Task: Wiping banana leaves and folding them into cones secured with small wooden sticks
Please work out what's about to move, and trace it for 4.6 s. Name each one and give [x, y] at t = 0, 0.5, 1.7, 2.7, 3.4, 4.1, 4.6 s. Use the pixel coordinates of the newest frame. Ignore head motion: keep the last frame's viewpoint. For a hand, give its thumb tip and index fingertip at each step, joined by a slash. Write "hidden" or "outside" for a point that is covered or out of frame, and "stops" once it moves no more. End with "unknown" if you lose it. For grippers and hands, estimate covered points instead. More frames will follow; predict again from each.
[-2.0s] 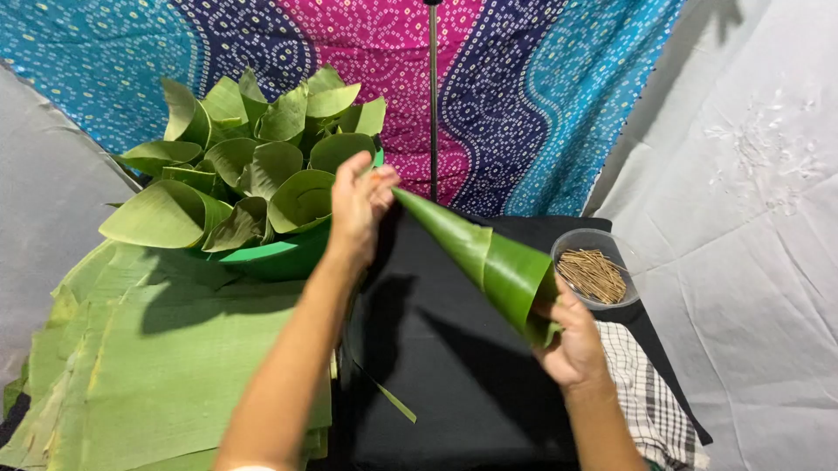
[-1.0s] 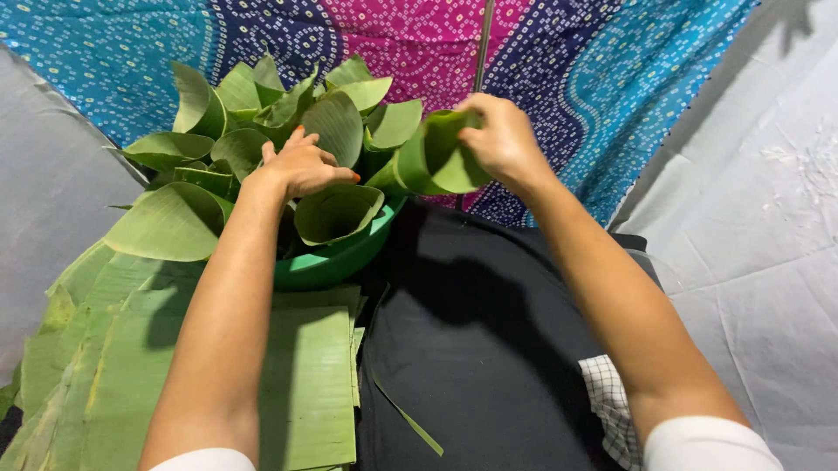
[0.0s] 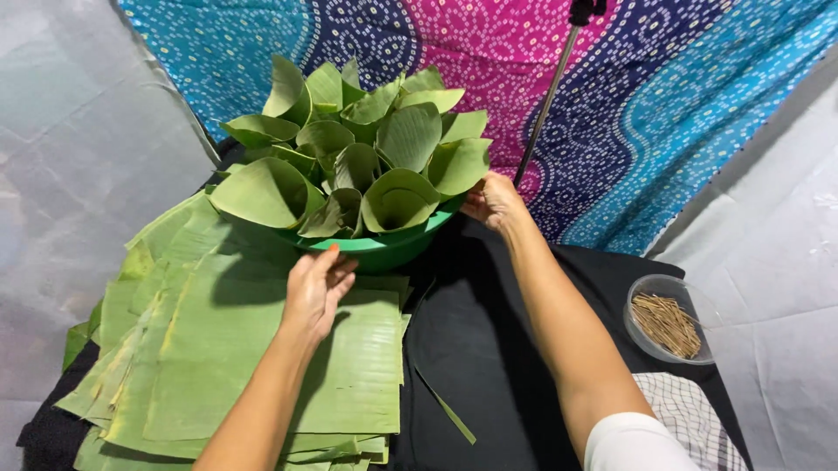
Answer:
rolled banana leaf cone: [456, 167] [344, 204] hidden hidden hidden hidden hidden
green plastic basin of leaf cones: [356, 209] [334, 200] [301, 203] [318, 190] [329, 200] stops
large pale banana leaf sheet: hidden hidden hidden hidden [173, 242] [207, 232] [205, 230]
left hand: [337, 246]/[330, 248] [230, 184]/[226, 187] [323, 232]/[254, 173] [261, 210]/[223, 186] [282, 286]/[269, 290] [195, 213]/[158, 208] [184, 191]/[189, 204]
right hand: [465, 171]/[462, 170] [368, 242]/[383, 235] [391, 212]/[430, 167] [410, 210]/[414, 208] [356, 313]/[353, 293] [318, 415]/[312, 362] [312, 417]/[310, 366]

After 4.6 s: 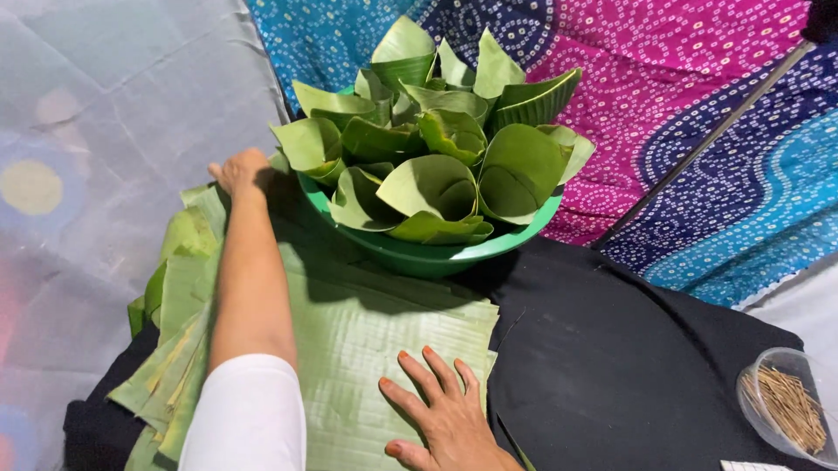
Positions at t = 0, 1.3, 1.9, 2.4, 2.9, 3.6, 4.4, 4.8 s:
rectangular banana leaf with dark specks: hidden hidden hidden hidden hidden hidden [270, 451] outside
large pale banana leaf sheet: [275, 203] [279, 359] [373, 371] [346, 390] stops
long ribbed banana leaf piece: hidden hidden hidden hidden hidden [236, 171] [341, 302] [403, 359]
left hand: [259, 158]/[261, 172] outside outside [223, 236]/[204, 259] [233, 214]/[228, 214] [165, 208]/[195, 189] [141, 291]/[120, 284] [130, 334]/[102, 298]
right hand: [386, 446]/[385, 385] outside/[387, 444] [457, 348]/[484, 292] [360, 439]/[356, 371] [354, 438]/[355, 371] [346, 453]/[344, 383] [367, 438]/[367, 379] [558, 406]/[567, 373]

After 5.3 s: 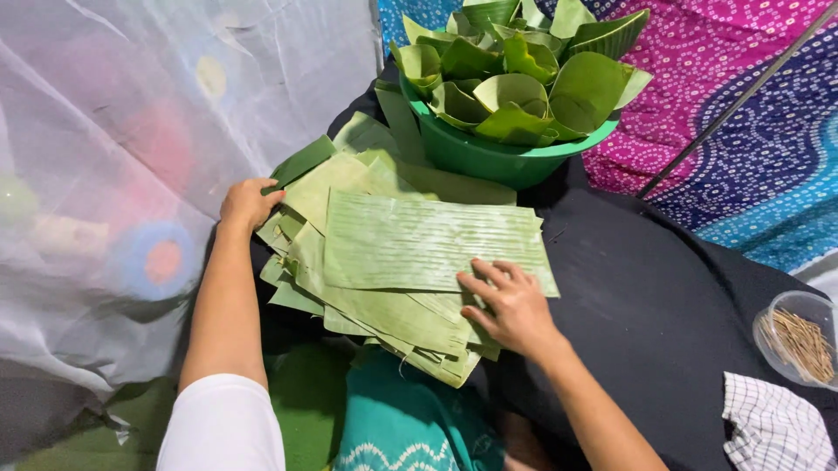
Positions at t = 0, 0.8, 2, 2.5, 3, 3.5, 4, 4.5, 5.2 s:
long ribbed banana leaf piece: [436, 245] [457, 235] stops
banana leaf piece with folded corner: [304, 164] [426, 253] [400, 254] [400, 254] [400, 254] [400, 254] [400, 254] [407, 242] [418, 205]
narrow banana leaf offcut: [399, 122] [399, 122] [393, 113] [458, 274] [457, 329] [473, 326] [301, 389] hidden hidden
thin banana leaf sliver: [558, 344] [558, 344] [558, 344] [558, 344] [558, 344] [516, 294] hidden hidden hidden
left hand: [280, 196]/[275, 186] [406, 193]/[409, 196] [379, 95]/[376, 80] [455, 304]/[451, 259] [440, 312]/[429, 287] [487, 325]/[457, 282] [297, 329]/[273, 280] [348, 215]/[353, 195] [343, 206]/[371, 184]
right hand: [464, 308]/[458, 276] [550, 298]/[518, 253] [424, 290]/[428, 248] [514, 242]/[476, 223] [531, 294]/[544, 262] [505, 366]/[474, 355] [489, 285]/[489, 268] [461, 256]/[472, 256] [423, 285]/[421, 252]

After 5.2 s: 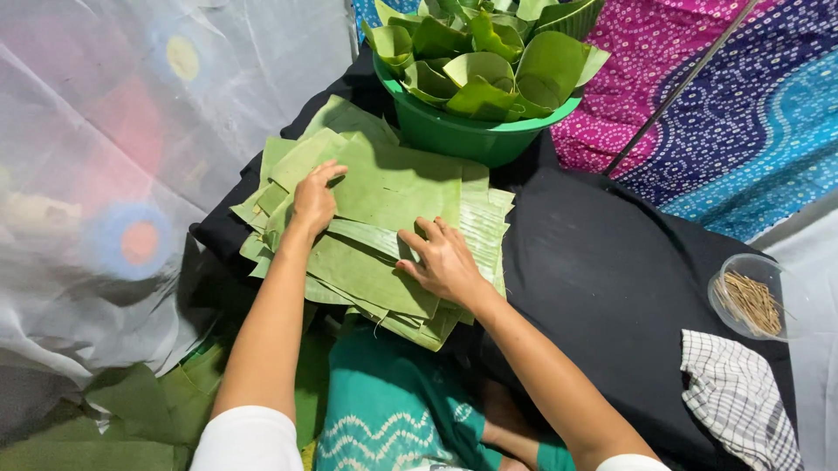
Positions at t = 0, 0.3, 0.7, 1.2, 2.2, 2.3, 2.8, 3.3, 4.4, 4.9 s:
rectangular banana leaf with dark specks: [360, 272] [360, 272] [360, 272] [360, 272] [360, 272] [351, 249] [275, 195] [400, 213] [449, 222] [561, 247]
long ribbed banana leaf piece: [380, 237] [372, 238] [366, 231] [386, 161] [383, 165] [385, 163] [378, 227] hidden hidden [361, 226]
banana leaf piece with folded corner: [395, 187] [398, 192] [398, 192] [399, 144] [391, 147] [393, 145] [416, 195] hidden hidden [441, 199]
left hand: [322, 191]/[349, 169] [329, 172]/[345, 145] [284, 208]/[271, 190] [329, 240]/[309, 221] [441, 294]/[425, 249] [426, 283]/[421, 260] [204, 215]/[206, 154] [448, 248]/[467, 224] [338, 181]/[336, 178] [436, 211]/[437, 181]
right hand: [402, 263]/[399, 232] [387, 265]/[391, 251] [390, 258]/[395, 247] [443, 206]/[437, 200] [442, 202]/[431, 195] [445, 201]/[435, 194] [423, 247]/[412, 240] [471, 220]/[457, 221] [507, 242]/[520, 213] [613, 263]/[628, 243]

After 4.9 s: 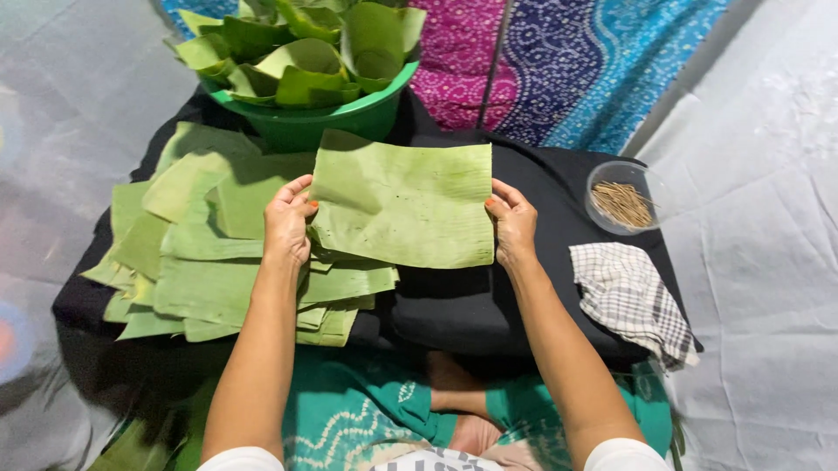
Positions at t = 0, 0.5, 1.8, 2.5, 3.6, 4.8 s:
white checkered cloth: [631, 298] [631, 298] [631, 298] [631, 298] [535, 264] [651, 298]
rectangular banana leaf with dark specks: [403, 203] [481, 209] [485, 232] [506, 222] [488, 274] [511, 287]
left hand: [313, 207]/[305, 178] [396, 213]/[407, 189] [431, 239]/[414, 209] [443, 222]/[448, 207] [448, 262]/[450, 237] [458, 246]/[448, 231]
right hand: [487, 202]/[494, 181] [559, 216]/[568, 197] [546, 253]/[550, 234] [568, 271]/[580, 237] [520, 266]/[513, 241] [581, 270]/[566, 235]

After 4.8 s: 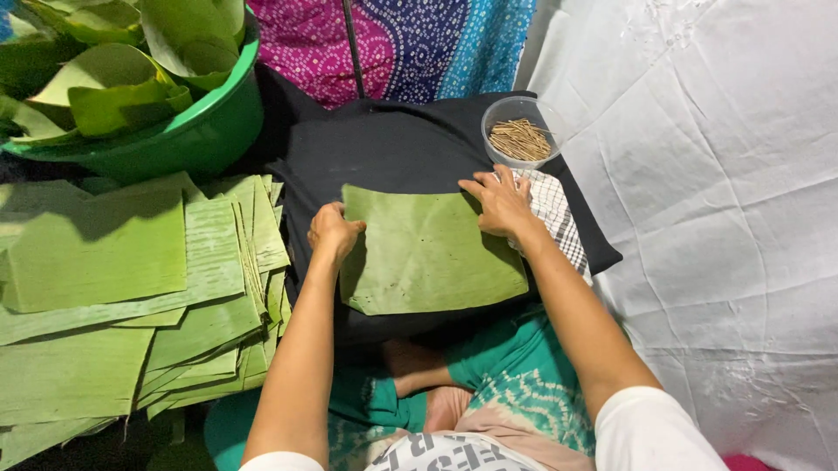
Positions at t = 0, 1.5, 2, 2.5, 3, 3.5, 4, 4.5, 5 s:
white checkered cloth: [553, 222] [367, 231] [392, 234] [523, 216] [521, 218] [521, 218] [532, 219] [393, 210] [515, 193]
rectangular banana leaf with dark specks: [429, 251] [386, 226] [386, 226] [386, 226] [377, 232] [415, 215] [396, 237] [391, 240] [387, 244]
left hand: [365, 228]/[350, 215] [378, 289]/[342, 249] [380, 290]/[332, 241] [379, 347]/[374, 274] [317, 262]/[328, 240] [356, 239]/[324, 200] [336, 221]/[338, 214] [331, 225]/[334, 218] [334, 228]/[342, 219]
right hand: [488, 215]/[465, 184] [339, 259]/[322, 233] [357, 268]/[341, 242] [494, 216]/[487, 197] [370, 299]/[348, 287] [495, 174]/[505, 155] [509, 204]/[495, 190] [361, 235]/[348, 220] [498, 183]/[489, 186]

